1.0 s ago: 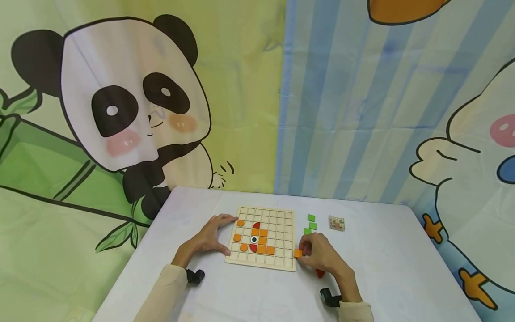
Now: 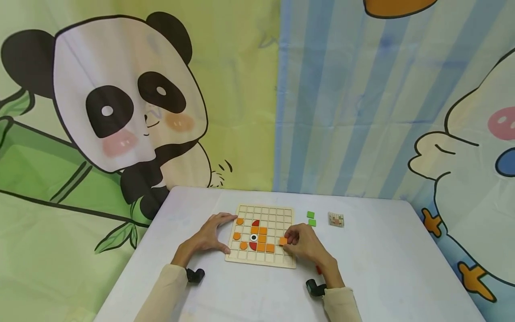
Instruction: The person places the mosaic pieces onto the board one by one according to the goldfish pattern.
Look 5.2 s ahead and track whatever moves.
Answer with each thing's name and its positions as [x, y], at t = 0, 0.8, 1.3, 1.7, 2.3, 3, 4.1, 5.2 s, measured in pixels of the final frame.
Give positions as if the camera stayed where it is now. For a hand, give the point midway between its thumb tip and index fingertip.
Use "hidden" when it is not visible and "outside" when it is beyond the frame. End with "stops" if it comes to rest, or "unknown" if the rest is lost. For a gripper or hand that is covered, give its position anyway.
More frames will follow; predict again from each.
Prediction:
orange square tile: [283, 241] [277, 240] [275, 239] [275, 239] stops
right hand: [283, 246] [276, 244] [275, 243] [275, 243] [273, 243] [271, 242] [288, 236] [317, 257]

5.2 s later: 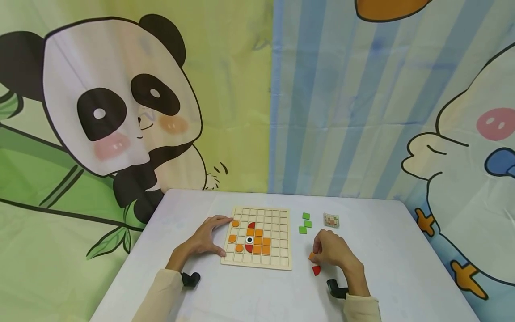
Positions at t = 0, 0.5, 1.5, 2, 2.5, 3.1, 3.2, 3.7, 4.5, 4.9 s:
orange square tile: [313, 258] [310, 251] [299, 242] [288, 239] [276, 234] [272, 233] [272, 233] [269, 233] stops
right hand: [312, 259] [310, 255] [298, 246] [286, 242] [275, 237] [270, 235] [270, 235] [267, 235] [265, 236] [263, 233]

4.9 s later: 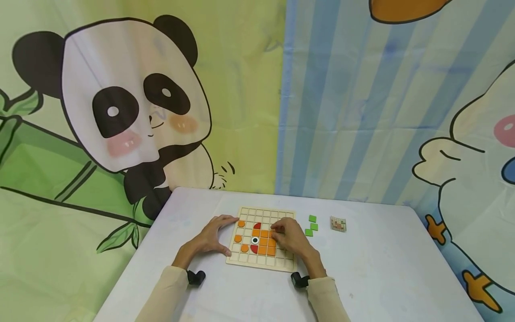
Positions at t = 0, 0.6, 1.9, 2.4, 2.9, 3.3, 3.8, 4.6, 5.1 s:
red quarter-circle tile: [322, 273] [322, 273] hidden [322, 269] [318, 267] [310, 259] [292, 253] [282, 253] [282, 252]
right hand: [269, 234] [264, 234] [318, 270] [321, 276] [316, 272] [309, 264] [291, 258] [279, 255] [281, 255]

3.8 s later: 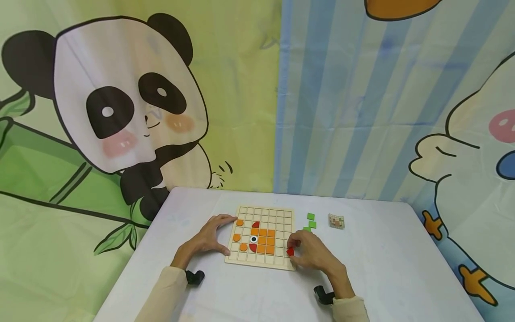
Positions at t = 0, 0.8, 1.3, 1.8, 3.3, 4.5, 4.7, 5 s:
red quarter-circle tile: [291, 251] [281, 251] stops
right hand: [289, 256] [278, 254] [280, 254] [279, 256] [276, 253] stops

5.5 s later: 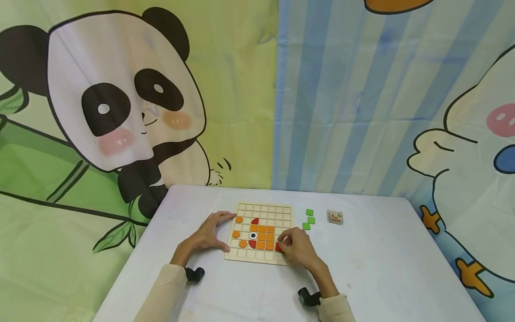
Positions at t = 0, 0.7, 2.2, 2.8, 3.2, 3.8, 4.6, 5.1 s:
green square tile: [306, 226] [306, 226] [306, 226] [304, 227] [293, 223] [287, 222] stops
right hand: [276, 245] [276, 246] [299, 228] [302, 228] [291, 226] [286, 224] [286, 224] [294, 219]

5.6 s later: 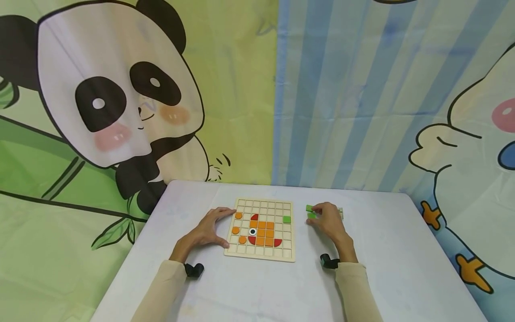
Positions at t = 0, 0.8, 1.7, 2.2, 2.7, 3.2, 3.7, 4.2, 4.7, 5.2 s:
green square tile: [311, 216] [308, 220] [283, 217] [279, 219] stops
green square tile: [309, 208] [309, 208] [309, 208] [309, 208] [309, 208] [309, 208] [310, 208] [309, 210] [291, 209] [282, 212]
right hand: [308, 216] [309, 222] [283, 219] [278, 220] [277, 220] [291, 207] [307, 209] [307, 211] [289, 210] [280, 211]

